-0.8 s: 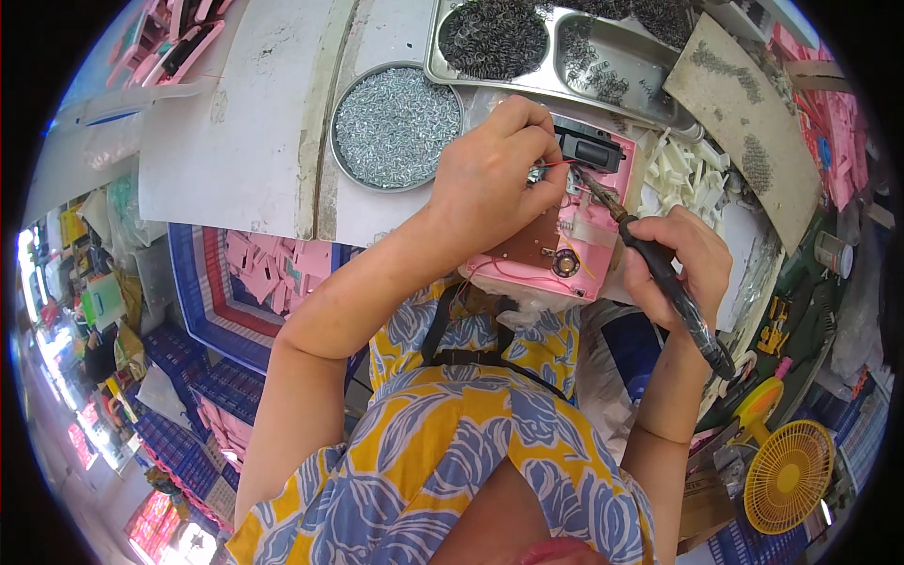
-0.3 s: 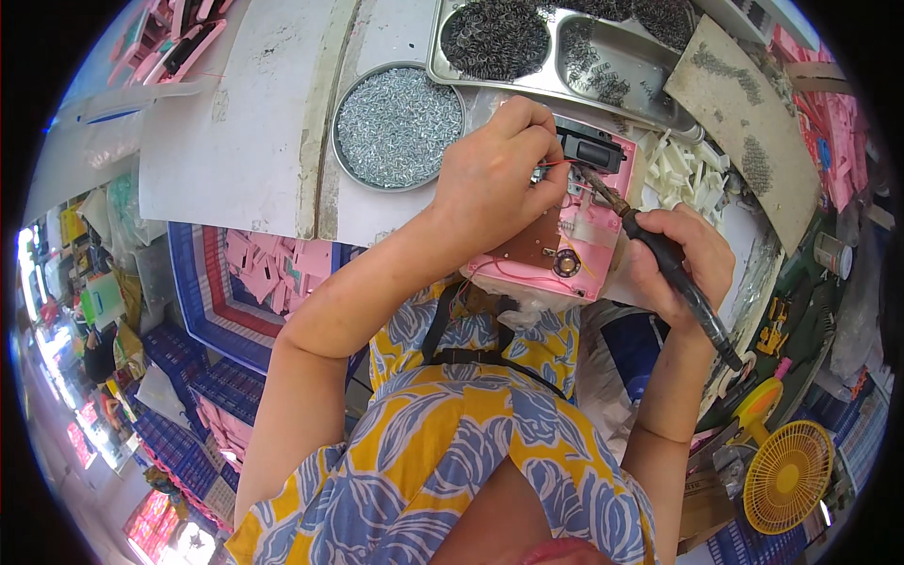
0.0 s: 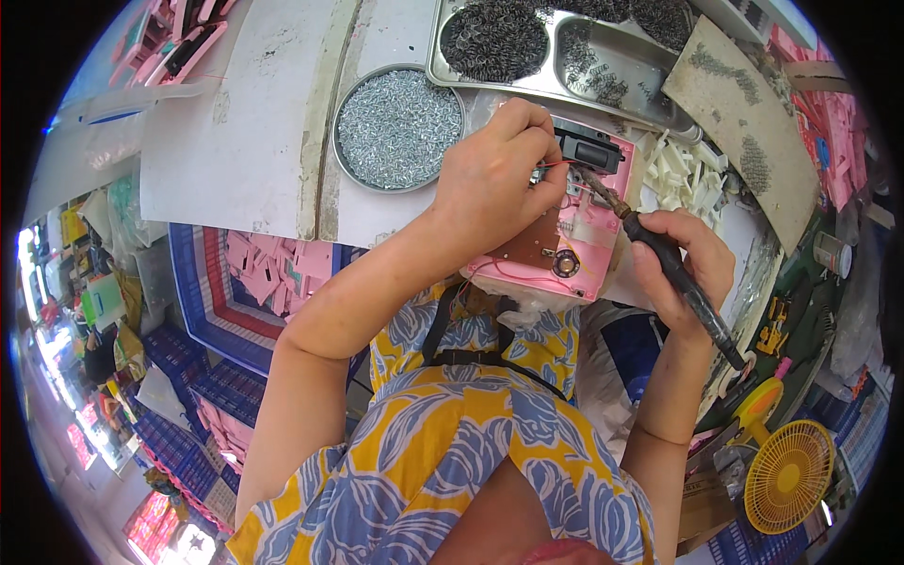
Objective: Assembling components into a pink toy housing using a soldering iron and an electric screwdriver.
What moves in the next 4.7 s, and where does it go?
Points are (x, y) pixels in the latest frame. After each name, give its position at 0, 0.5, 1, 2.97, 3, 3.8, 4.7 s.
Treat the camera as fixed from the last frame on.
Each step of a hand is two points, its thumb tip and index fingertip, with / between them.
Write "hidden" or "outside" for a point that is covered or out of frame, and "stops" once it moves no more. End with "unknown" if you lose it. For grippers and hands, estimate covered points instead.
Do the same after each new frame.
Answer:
black-handled soldering iron: (668, 261) (685, 285) (692, 285) (657, 345) (657, 345) (672, 344) (684, 351)
left hand: (557, 168)/(547, 162) (555, 169)/(547, 160) (555, 169)/(546, 159) (565, 255)/(570, 247) (565, 255)/(571, 247) (565, 271)/(574, 257) (564, 262)/(582, 255)
right hand: (632, 246)/(647, 219) (659, 271)/(676, 249) (669, 274)/(686, 249) (635, 346)/(648, 321) (634, 346)/(647, 320) (644, 341)/(657, 315) (665, 357)/(679, 328)

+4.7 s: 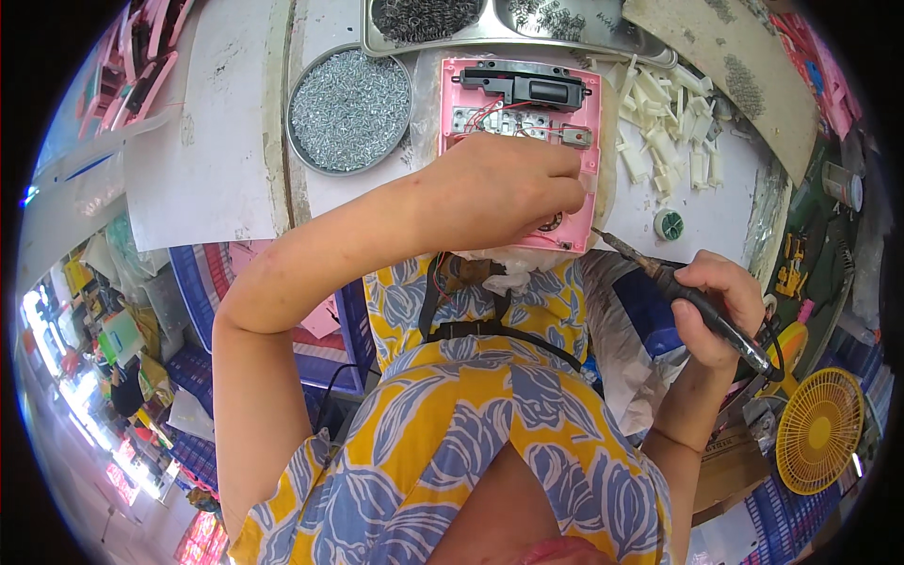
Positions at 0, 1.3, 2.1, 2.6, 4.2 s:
black-handled soldering iron: (692, 299) (765, 317) hidden hidden hidden
left hand: (545, 215)/(563, 204) (541, 219)/(558, 209) (520, 213)/(540, 191) (545, 185)/(572, 169) (493, 224)/(567, 164)
right hand: (671, 308)/(683, 273) (759, 316)/(764, 290) (841, 296)/(834, 276) (552, 241)/(565, 206) unknown

